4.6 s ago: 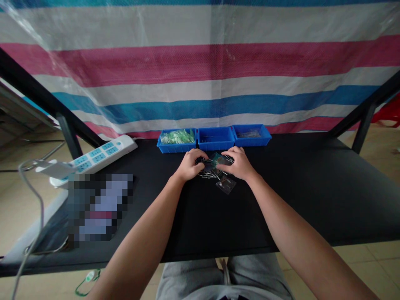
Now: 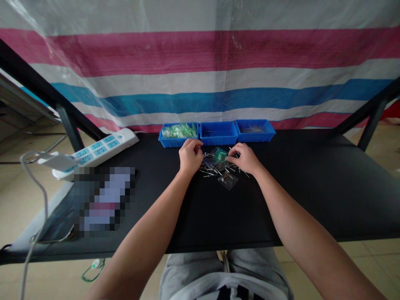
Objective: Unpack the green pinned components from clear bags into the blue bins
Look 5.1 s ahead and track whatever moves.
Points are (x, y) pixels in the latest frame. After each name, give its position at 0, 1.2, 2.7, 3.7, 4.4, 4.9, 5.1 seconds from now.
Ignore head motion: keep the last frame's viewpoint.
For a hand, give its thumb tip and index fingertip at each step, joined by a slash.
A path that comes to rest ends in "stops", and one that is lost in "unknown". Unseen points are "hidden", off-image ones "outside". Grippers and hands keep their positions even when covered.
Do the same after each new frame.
left hand: (197, 151)/(203, 146) (214, 152)/(218, 154) (207, 151)/(210, 147) (218, 157)/(215, 155) (209, 151)/(213, 149) stops
right hand: (226, 158)/(228, 157) (221, 156)/(225, 156) (241, 141)/(241, 140) (229, 153)/(227, 151) (228, 161)/(231, 163) (225, 164)/(227, 167) (224, 164)/(226, 167)

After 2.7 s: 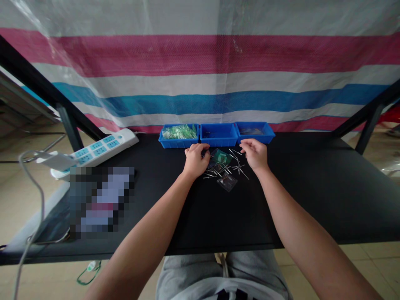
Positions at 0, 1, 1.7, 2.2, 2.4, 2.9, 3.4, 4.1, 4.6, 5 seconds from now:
thin metal pin: hidden hidden hidden hidden hidden hidden (226, 155) (224, 154) (223, 154) (224, 145)
left hand: (207, 152)/(210, 148) (218, 158)/(215, 156) (209, 153)/(213, 150) (211, 154)/(214, 152) (211, 155)/(214, 153) (214, 155)/(216, 153) (226, 159)/(224, 162) (219, 154)/(219, 155) (220, 155)/(219, 163) (216, 151)/(217, 154)
right hand: (241, 143)/(241, 142) (229, 155)/(227, 153) (228, 162)/(231, 165) (225, 166)/(227, 169) (224, 166)/(226, 168) (226, 156)/(227, 160) (227, 148)/(229, 152) (225, 154)/(227, 154) (229, 158)/(226, 154) (233, 152)/(229, 146)

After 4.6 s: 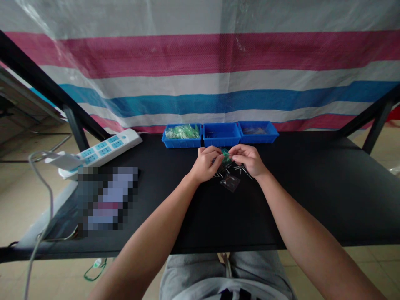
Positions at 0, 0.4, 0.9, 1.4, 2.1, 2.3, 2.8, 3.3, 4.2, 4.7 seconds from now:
small clear plastic bag: hidden hidden (216, 166) (213, 164) (221, 159) (224, 153) (225, 149) (233, 145) (257, 130) (257, 130)
thin metal pin: (226, 154) (226, 145) hidden hidden hidden hidden hidden hidden hidden hidden
left hand: (223, 155)/(221, 163) (219, 151)/(219, 154) (212, 151)/(215, 150) (217, 169)/(215, 161) (222, 152)/(222, 156) (224, 156)/(223, 152) (221, 154)/(221, 149) (217, 151)/(217, 144) (208, 153)/(212, 149) (205, 153)/(210, 148)
right hand: (231, 157)/(229, 154) (236, 152)/(232, 146) (237, 150)/(238, 134) (241, 149)/(238, 147) (224, 158)/(225, 158) (227, 153)/(229, 154) (227, 154)/(229, 146) (239, 145)/(239, 144) (239, 152)/(237, 151) (228, 168)/(225, 165)

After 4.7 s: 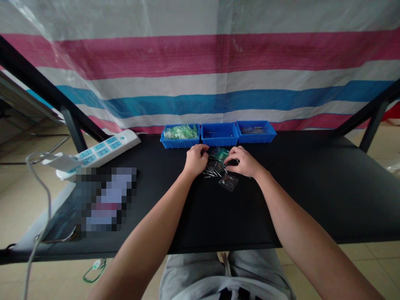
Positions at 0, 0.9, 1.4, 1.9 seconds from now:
left hand: (204, 153)/(209, 148) (220, 156)/(221, 155) (222, 157)/(228, 149) (224, 151)/(218, 150)
right hand: (226, 168)/(224, 165) (225, 156)/(226, 158) (222, 156)/(226, 160) (221, 159)/(222, 159)

